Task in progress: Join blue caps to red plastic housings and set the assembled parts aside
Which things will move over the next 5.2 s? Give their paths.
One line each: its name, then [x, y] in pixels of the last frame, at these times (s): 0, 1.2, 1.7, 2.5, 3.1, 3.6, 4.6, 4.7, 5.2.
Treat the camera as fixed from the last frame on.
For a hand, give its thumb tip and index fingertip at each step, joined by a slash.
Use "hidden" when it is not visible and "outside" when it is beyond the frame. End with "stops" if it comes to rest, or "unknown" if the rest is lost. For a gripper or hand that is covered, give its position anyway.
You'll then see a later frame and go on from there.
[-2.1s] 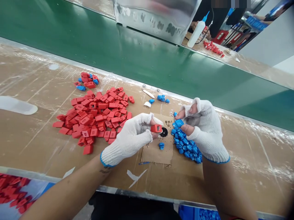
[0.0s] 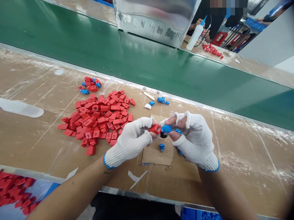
red plastic housing: [155, 129] [164, 147] [192, 147] [234, 147] stops
blue plastic cap: [167, 129] [172, 152] [195, 150] [229, 147] stops
red plastic housing: hidden hidden hidden hidden hidden [157, 116] [152, 113] [152, 113] [162, 127]
blue plastic cap: hidden hidden hidden hidden hidden [166, 133] [166, 133] [166, 133] [184, 129]
left hand: [160, 133]/[157, 134] [166, 147]/[167, 157] [112, 145]/[115, 139] [113, 143]/[118, 142] [113, 144]/[120, 145] [150, 120]/[162, 112] [153, 116]/[156, 110] [153, 115]/[156, 110] [160, 131]/[163, 125]
right hand: [169, 133]/[177, 129] [179, 174]/[175, 165] [237, 144]/[236, 139] [188, 137]/[191, 143] [174, 136]/[169, 142] [170, 135]/[170, 133] [171, 134]/[171, 130] [171, 134]/[171, 130] [186, 134]/[183, 135]

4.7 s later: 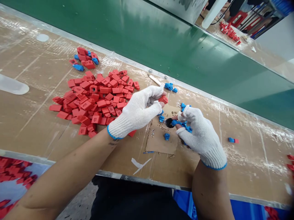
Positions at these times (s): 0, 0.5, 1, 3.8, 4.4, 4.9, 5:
red plastic housing: [163, 100] [163, 117] [163, 123] hidden hidden [230, 145] [230, 145]
blue plastic cap: [175, 123] [202, 121] [190, 126] hidden hidden [229, 140] [229, 140]
left hand: [163, 102]/[167, 96] [171, 121]/[175, 114] [171, 125]/[173, 130] [133, 103]/[137, 102] [135, 101]/[136, 98] [136, 99]/[136, 100] [138, 97]/[138, 98]
right hand: [179, 124]/[182, 121] [203, 126]/[203, 128] [190, 128]/[197, 133] [238, 134]/[238, 130] [214, 141]/[209, 139] [191, 125]/[189, 128] [185, 125]/[183, 130]

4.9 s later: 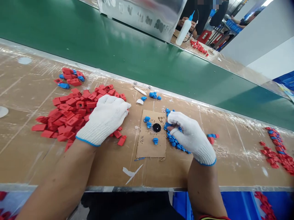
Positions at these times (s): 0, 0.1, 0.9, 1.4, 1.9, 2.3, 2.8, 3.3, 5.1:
red plastic housing: hidden hidden [139, 95] [139, 93] [152, 116] [153, 131] [152, 134] [152, 133] [216, 143]
blue plastic cap: hidden hidden [160, 126] [162, 126] [178, 124] [170, 131] [167, 132] [161, 132] [215, 146]
left hand: [123, 109]/[124, 111] [124, 108]/[126, 108] [123, 96]/[128, 93] [128, 98]/[124, 95] [146, 116]/[141, 110] [158, 137]/[158, 130] [159, 126]/[156, 140] [157, 124]/[154, 138] [118, 105]/[116, 92]
right hand: [173, 127]/[170, 130] [168, 128]/[166, 132] [162, 128]/[164, 133] [163, 126]/[162, 129] [176, 127]/[178, 126] [167, 134]/[175, 135] [166, 134]/[172, 141] [161, 134]/[163, 142] [222, 135]/[220, 132]

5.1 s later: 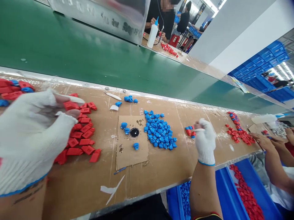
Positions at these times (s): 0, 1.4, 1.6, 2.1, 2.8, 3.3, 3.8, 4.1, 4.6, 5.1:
red plastic housing: [71, 106] [118, 119] [120, 119] [120, 118] [131, 130] [133, 135] [131, 136] [132, 135] [129, 140] [179, 125]
blue plastic cap: hidden [141, 130] [139, 130] [143, 129] [150, 127] [147, 130] [141, 132] [139, 133] [138, 139] [184, 122]
left hand: [80, 117]/[75, 102] [115, 123]/[106, 120] [115, 123]/[108, 119] [116, 121]/[110, 118] [131, 137]/[129, 129] [132, 143]/[128, 135] [132, 146]/[125, 136] [127, 142]/[126, 137] [122, 143]/[124, 142] [75, 111]/[73, 113]
right hand: [195, 126]/[194, 124] [143, 133]/[135, 130] [142, 134]/[133, 131] [144, 131]/[137, 127] [145, 131]/[153, 127] [143, 135]/[152, 129] [139, 137]/[143, 132] [137, 136]/[141, 139] [131, 142]/[139, 144] [192, 123]/[179, 125]

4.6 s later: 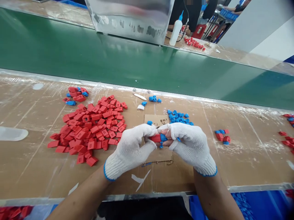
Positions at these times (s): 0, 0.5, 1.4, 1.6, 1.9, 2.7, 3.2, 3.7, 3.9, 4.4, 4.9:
red plastic housing: [155, 138] [212, 127] [208, 124] [203, 121] [203, 124] [218, 127] stops
blue plastic cap: [163, 137] [218, 125] [212, 120] [208, 117] [209, 121] [218, 123] stops
red plastic housing: hidden hidden hidden hidden hidden hidden [126, 116] [142, 121] [142, 120] [139, 121] [139, 122]
left hand: [151, 139]/[153, 139] [117, 109]/[116, 111] [122, 127]/[125, 123] [121, 126]/[125, 122] [120, 126]/[125, 122] [125, 122]/[127, 117] [128, 120]/[130, 112] [143, 125]/[140, 118] [143, 126]/[144, 119] [138, 127]/[142, 122] [139, 127]/[142, 122]
right hand: [160, 140]/[168, 142] [236, 127]/[214, 128] [224, 110]/[212, 112] [227, 109]/[211, 115] [236, 109]/[210, 111] [266, 129]/[259, 120] [194, 125]/[192, 125] [169, 129]/[166, 135] [168, 131]/[165, 134] [165, 130]/[164, 132] [166, 129]/[166, 132]

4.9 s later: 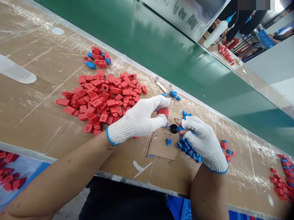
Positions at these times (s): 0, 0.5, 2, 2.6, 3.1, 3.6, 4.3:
red plastic housing: [163, 112] [178, 128] [184, 144] hidden hidden hidden hidden
blue plastic cap: [180, 129] [207, 133] [194, 148] hidden hidden hidden hidden
red plastic housing: hidden hidden hidden hidden hidden [151, 92] [160, 100]
left hand: [162, 118]/[166, 114] [178, 133]/[180, 129] [180, 148]/[177, 151] [132, 100]/[136, 97] unknown
right hand: [182, 129]/[182, 133] [206, 136]/[204, 131] [194, 156]/[190, 149] [239, 151]/[242, 146] [245, 158]/[246, 155] [209, 149]/[204, 148] [193, 136]/[191, 140]

